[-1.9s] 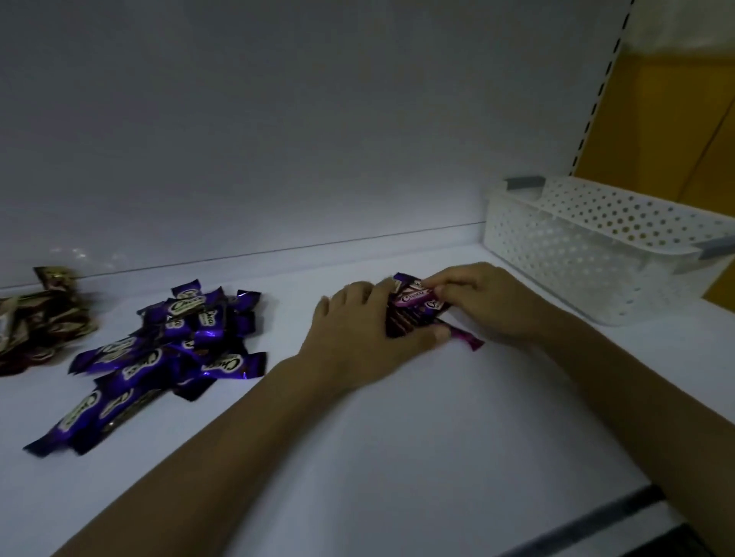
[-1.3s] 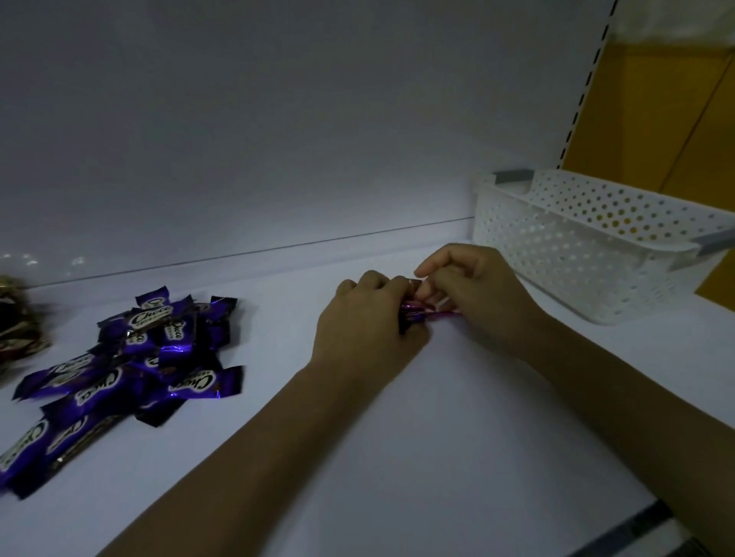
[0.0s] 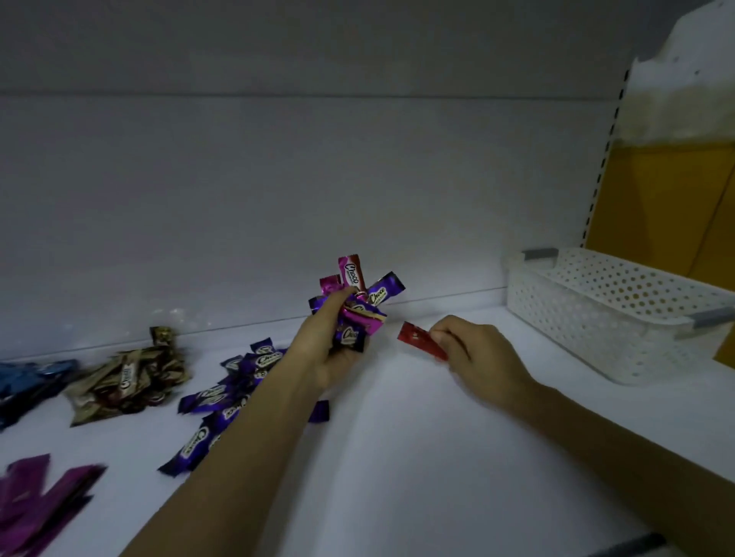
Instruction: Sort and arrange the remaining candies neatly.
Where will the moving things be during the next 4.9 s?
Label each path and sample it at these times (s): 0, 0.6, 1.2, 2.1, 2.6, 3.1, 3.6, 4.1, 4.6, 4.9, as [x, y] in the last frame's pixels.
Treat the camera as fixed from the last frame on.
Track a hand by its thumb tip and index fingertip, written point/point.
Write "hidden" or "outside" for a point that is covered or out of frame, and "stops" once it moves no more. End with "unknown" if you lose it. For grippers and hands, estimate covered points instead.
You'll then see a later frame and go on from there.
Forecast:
bunch of mixed candies: [354, 312] outside outside outside outside outside outside outside outside outside
red candy: [421, 340] [138, 354] hidden hidden hidden hidden hidden hidden hidden hidden
purple candy: [382, 291] [35, 368] outside outside outside [200, 380] hidden hidden hidden hidden
gold candy: hidden hidden hidden hidden outside outside outside outside [68, 393] [67, 393]
pink Choco candy: [351, 274] outside outside outside outside outside outside outside outside outside
left hand: [359, 290]/[363, 302] outside/[2, 384] outside outside outside outside outside outside outside outside
right hand: [438, 331]/[432, 341] [163, 352]/[160, 363] outside outside outside [182, 349]/[167, 361] outside outside [103, 377]/[75, 368] [93, 382]/[92, 402]

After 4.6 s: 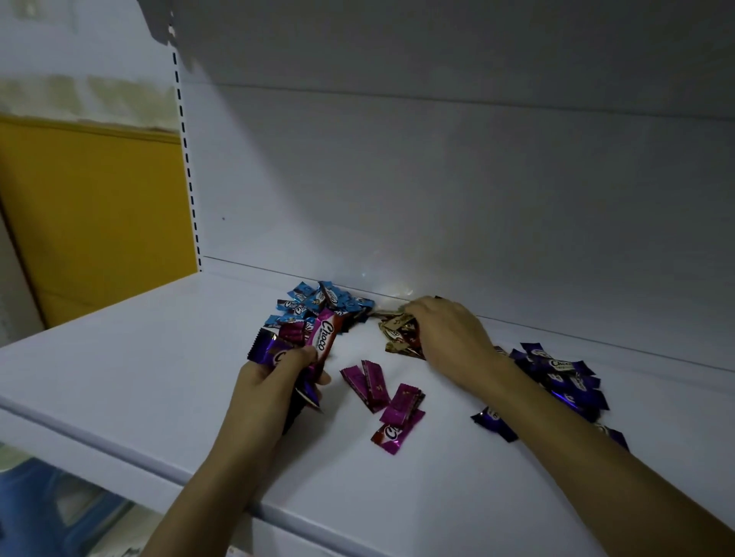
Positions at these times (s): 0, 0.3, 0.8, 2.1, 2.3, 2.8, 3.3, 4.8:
bunch of mixed candies: [293, 358] [294, 358] [295, 364] [313, 384] [319, 407] [368, 367] [485, 337] [507, 345]
pink Choco candy: [323, 335] [328, 339] [358, 333] [377, 392] stops
purple candy: [271, 349] [273, 350] [275, 348] [297, 358] [311, 336] [501, 330] hidden hidden
left hand: [309, 345]/[327, 360] [313, 348]/[328, 361] [313, 341]/[340, 352] [334, 359]/[347, 382] [336, 359]/[348, 390] [385, 319]/[398, 352] [465, 287]/[517, 306] [535, 351]/[530, 340]
right hand: [424, 323]/[402, 308] [421, 325]/[413, 339] [370, 314]/[360, 307] [314, 330]/[307, 331] [308, 333]/[305, 341] [502, 333]/[490, 316] [556, 337]/[555, 328] [558, 352]/[546, 348]

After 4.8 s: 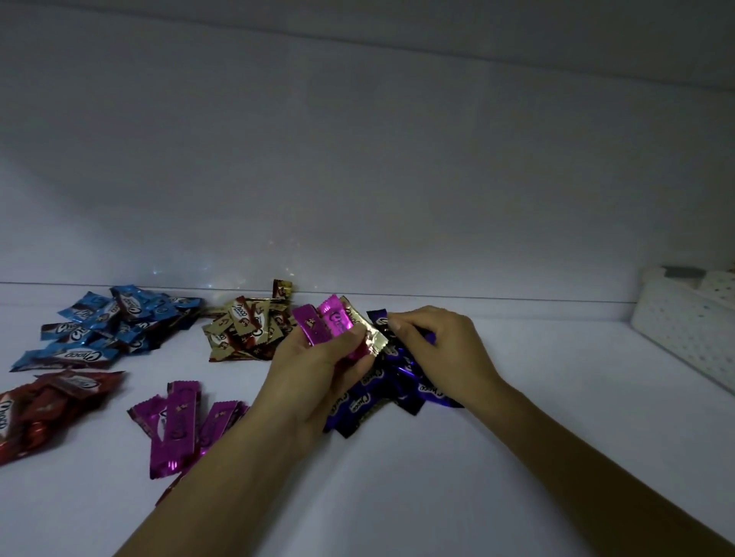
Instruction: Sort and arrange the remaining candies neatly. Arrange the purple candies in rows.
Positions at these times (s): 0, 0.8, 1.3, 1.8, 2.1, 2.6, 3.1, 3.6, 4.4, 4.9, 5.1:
bunch of mixed candies: [335, 327] [323, 322] [354, 320] [229, 331] [86, 406] [74, 410] hidden hidden hidden hidden hidden
gold candy: [366, 330] [349, 332] [382, 326] [336, 370] [284, 342] [235, 312] hidden hidden hidden hidden hidden
pink candy: [336, 316] [329, 309] [363, 306] [255, 325] [119, 396] [106, 397] [152, 355] [77, 453] hidden hidden hidden
pink candy: [310, 325] [304, 322] [332, 316] [206, 335] [59, 405] [38, 413] hidden hidden hidden hidden hidden
left hand: [364, 328]/[359, 315] [350, 315]/[353, 312] [370, 330]/[376, 314] [240, 341]/[244, 356] [84, 394]/[103, 451] [72, 402]/[104, 445] [19, 387]/[86, 401] [87, 464]/[97, 438] [199, 540]/[200, 383] [453, 484]/[410, 375] [459, 489]/[411, 378]
right hand: [395, 320]/[385, 317] [437, 288]/[429, 286] [401, 297]/[382, 289] [341, 353]/[335, 342] [298, 331]/[286, 323] [245, 304]/[243, 313] [176, 338]/[163, 330] [103, 463]/[97, 455] [321, 471]/[317, 412] [476, 440]/[468, 457] [458, 449]/[461, 464]

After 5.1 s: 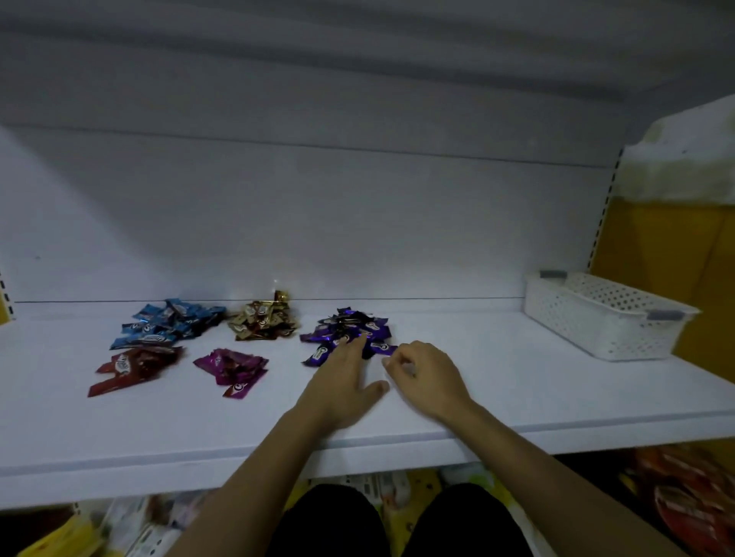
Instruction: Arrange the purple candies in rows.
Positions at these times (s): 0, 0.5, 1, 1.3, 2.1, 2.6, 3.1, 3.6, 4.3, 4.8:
bunch of purple candies: hidden hidden hidden hidden [368, 297] [429, 294] [449, 310] [460, 317] [448, 310] [446, 312]
purple candy: hidden hidden hidden hidden hidden hidden [484, 297] [489, 293] [485, 330] [492, 309]
purple candy: hidden hidden hidden hidden hidden [445, 296] [490, 315] [478, 305] [458, 296] [458, 297]
left hand: [388, 380]/[363, 330] [386, 373]/[363, 333] [387, 376]/[367, 336] [394, 369]/[382, 328] [379, 299]/[372, 292] [433, 279]/[441, 284] [453, 292]/[456, 304] [470, 299]/[469, 309] [446, 291]/[446, 298] [448, 293]/[448, 301]
right hand: [387, 359]/[392, 373] [385, 361]/[395, 364] [386, 362]/[396, 369] [399, 364]/[397, 368] [403, 315]/[397, 321] [441, 283]/[440, 284] [488, 310]/[484, 300] [486, 297]/[482, 298] [488, 320]/[494, 315] [466, 320]/[475, 305]

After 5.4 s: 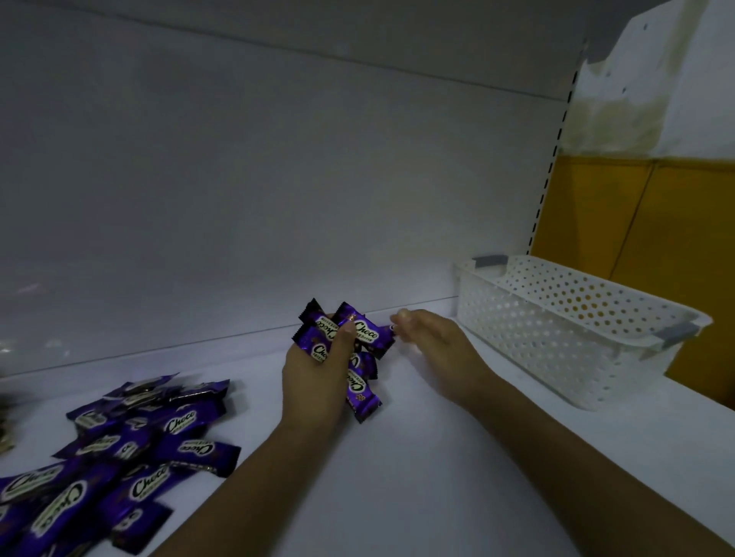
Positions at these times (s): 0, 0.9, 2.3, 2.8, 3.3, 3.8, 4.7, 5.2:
purple candy: [403, 328] [386, 329] stops
purple candy: [364, 330] [406, 331] hidden [397, 331] stops
purple candy: hidden hidden [380, 315] [410, 334] stops
purple candy: hidden hidden hidden hidden hidden [356, 328] [375, 325] [411, 341]
left hand: [345, 323]/[350, 340] [349, 324]/[357, 319] [350, 328]/[353, 327] [351, 328]/[352, 326] [353, 326]/[351, 326] [358, 326]/[355, 323] [358, 329]/[358, 330] [360, 329]/[361, 330]
right hand: [394, 318]/[385, 326] [416, 331]/[416, 323] [380, 298]/[379, 312] [423, 328]/[422, 336] [422, 329]/[427, 333] [421, 311]/[428, 308] [380, 315]/[375, 316] [423, 329]/[422, 333]

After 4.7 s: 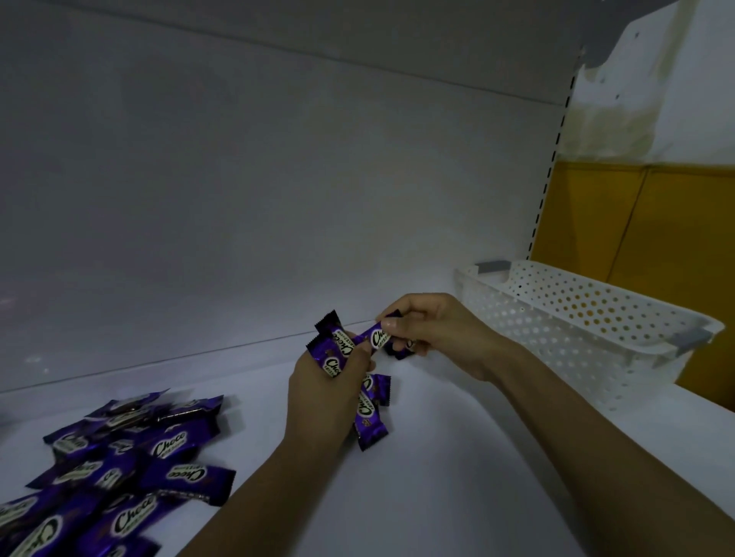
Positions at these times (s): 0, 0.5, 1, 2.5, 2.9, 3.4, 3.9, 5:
bunch of purple candies: [353, 379] [353, 381] [354, 381] [364, 395] [363, 396] [367, 398] [374, 407] [373, 407]
purple candy: [378, 335] [414, 351] stops
purple candy: [339, 334] [340, 336] [341, 337] [428, 356] stops
purple candy: [327, 361] [329, 361] [329, 360] [342, 361] [342, 362] [345, 363] [382, 316] [425, 357]
left hand: [360, 340]/[360, 341] [362, 340]/[363, 341] [361, 341]/[359, 344] [370, 346]/[373, 355] [370, 345]/[371, 356] [376, 350]/[375, 368] [389, 356]/[387, 359] [383, 351]/[384, 355]
right hand: [382, 324]/[378, 325] [426, 338]/[425, 343] [432, 337]/[426, 338] [432, 343]/[429, 341] [421, 356]/[428, 342] [389, 320]/[401, 321] [385, 299]/[392, 306] [398, 328]/[389, 302]

